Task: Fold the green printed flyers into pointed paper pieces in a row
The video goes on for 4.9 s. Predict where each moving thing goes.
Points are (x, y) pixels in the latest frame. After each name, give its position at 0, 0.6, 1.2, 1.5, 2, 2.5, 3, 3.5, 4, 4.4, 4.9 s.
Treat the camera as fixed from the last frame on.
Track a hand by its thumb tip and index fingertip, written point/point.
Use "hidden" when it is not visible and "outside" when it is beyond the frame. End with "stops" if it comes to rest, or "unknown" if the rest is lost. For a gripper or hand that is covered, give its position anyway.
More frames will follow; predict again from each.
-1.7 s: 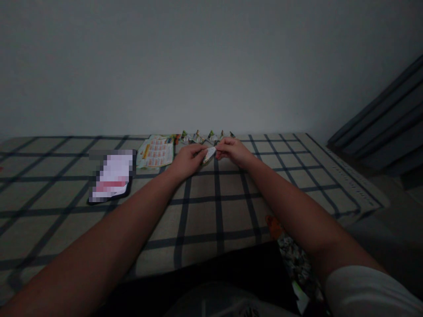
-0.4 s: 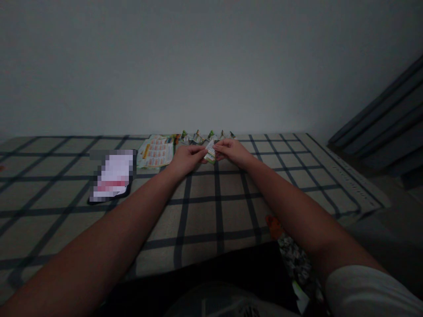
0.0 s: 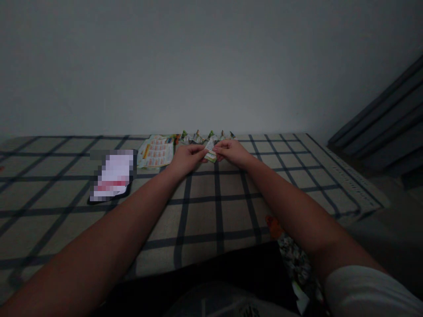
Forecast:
left hand: (212, 151)/(211, 153) (210, 148)/(210, 150) (209, 148)/(204, 156) (207, 146)/(204, 154) (201, 141)/(203, 148) (201, 141)/(201, 147) (199, 138)/(199, 149) (207, 148)/(203, 154) (210, 148)/(206, 150) (212, 152)/(204, 145) (206, 145)/(201, 148)

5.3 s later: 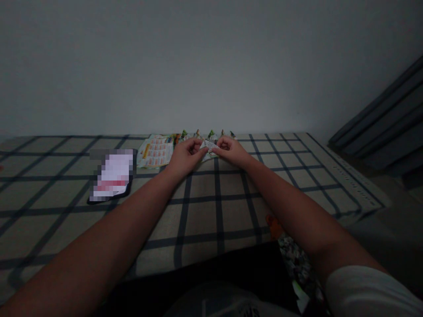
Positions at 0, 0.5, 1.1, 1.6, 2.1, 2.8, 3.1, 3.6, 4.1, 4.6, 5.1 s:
left hand: (209, 149)/(205, 147) (210, 150)/(205, 151) (208, 149)/(207, 150) (206, 148)/(204, 150) (214, 157)/(209, 150) (212, 153)/(209, 153) (211, 152)/(209, 151) (212, 152)/(209, 150) (213, 155)/(210, 156) (211, 150)/(209, 148) (210, 145)/(208, 144)
right hand: (210, 150)/(218, 149) (210, 154)/(213, 155) (209, 156)/(213, 156) (209, 155)/(211, 155) (211, 148)/(213, 133) (210, 150)/(206, 144) (210, 149)/(205, 144) (210, 149)/(207, 146) (210, 150)/(212, 149) (209, 152)/(206, 149) (209, 152)/(206, 151)

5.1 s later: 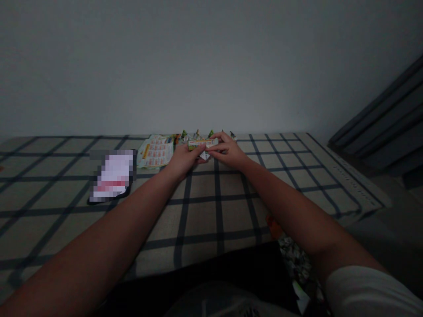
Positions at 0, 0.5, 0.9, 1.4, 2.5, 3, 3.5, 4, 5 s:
folded green and white printed flyer: (204, 146) (207, 149) (206, 148) (207, 146) (208, 145) (209, 145) (208, 141) stops
left hand: (210, 146)/(208, 144) (212, 150)/(210, 148) (211, 149)/(209, 147) (209, 146)/(208, 145) (206, 143)/(205, 147) (206, 145)/(200, 150) (205, 145)/(202, 142) (204, 143)/(201, 141) (204, 140)/(202, 145)
right hand: (208, 153)/(206, 151) (209, 146)/(216, 151) (209, 147)/(213, 149) (208, 144)/(212, 146) (212, 143)/(223, 151) (215, 142)/(223, 148) (217, 143)/(215, 140) (216, 146)/(218, 141) (217, 138)/(217, 142)

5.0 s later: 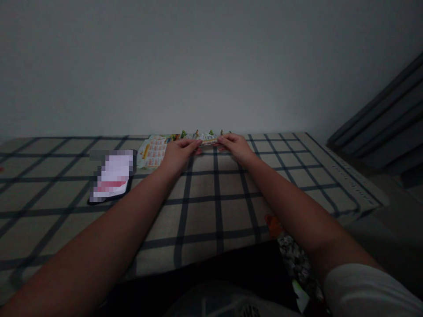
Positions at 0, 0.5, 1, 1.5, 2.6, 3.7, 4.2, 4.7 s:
folded green and white printed flyer: (209, 140) (210, 144) (208, 159) (207, 155) (205, 153) (204, 154) stops
left hand: (203, 140)/(201, 145) (208, 150)/(204, 137) (215, 158)/(212, 161) (214, 153)/(209, 158) (212, 150)/(202, 155) (209, 146)/(202, 158) (204, 144)/(198, 152) (203, 143)/(200, 149)
right hand: (216, 138)/(216, 142) (215, 138)/(218, 140) (211, 149)/(210, 141) (207, 145)/(213, 154) (208, 153)/(209, 155) (205, 155)/(209, 158) (203, 156)/(207, 159) (204, 157)/(208, 163)

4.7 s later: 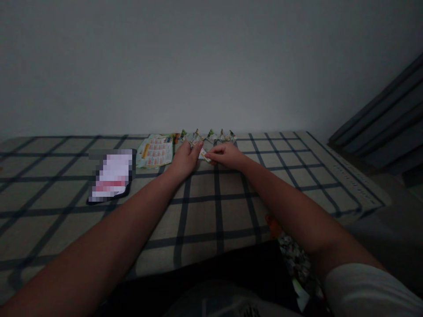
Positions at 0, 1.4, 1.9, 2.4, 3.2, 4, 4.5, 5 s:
right hand: (204, 156)/(209, 163) (205, 154)/(209, 158) (207, 153)/(214, 159) (207, 152)/(212, 157) (208, 154)/(214, 160) (207, 154)/(210, 158) (206, 150)/(217, 158) (205, 150)/(218, 158)

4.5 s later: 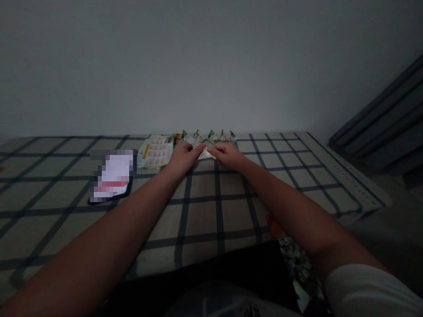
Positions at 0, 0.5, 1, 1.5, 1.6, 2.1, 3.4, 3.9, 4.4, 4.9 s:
left hand: (206, 145)/(200, 154) (208, 147)/(202, 154) (208, 146)/(202, 153) (204, 140)/(199, 151) (203, 138)/(202, 149) (211, 147)/(206, 149) unknown
right hand: (206, 150)/(217, 158) (205, 150)/(218, 158) (205, 149)/(219, 158) (206, 147)/(221, 159) (208, 146)/(221, 160) (210, 147)/(218, 157) (208, 150)/(211, 149) (211, 148)/(209, 141) (211, 146)/(209, 142) (213, 151)/(211, 145)

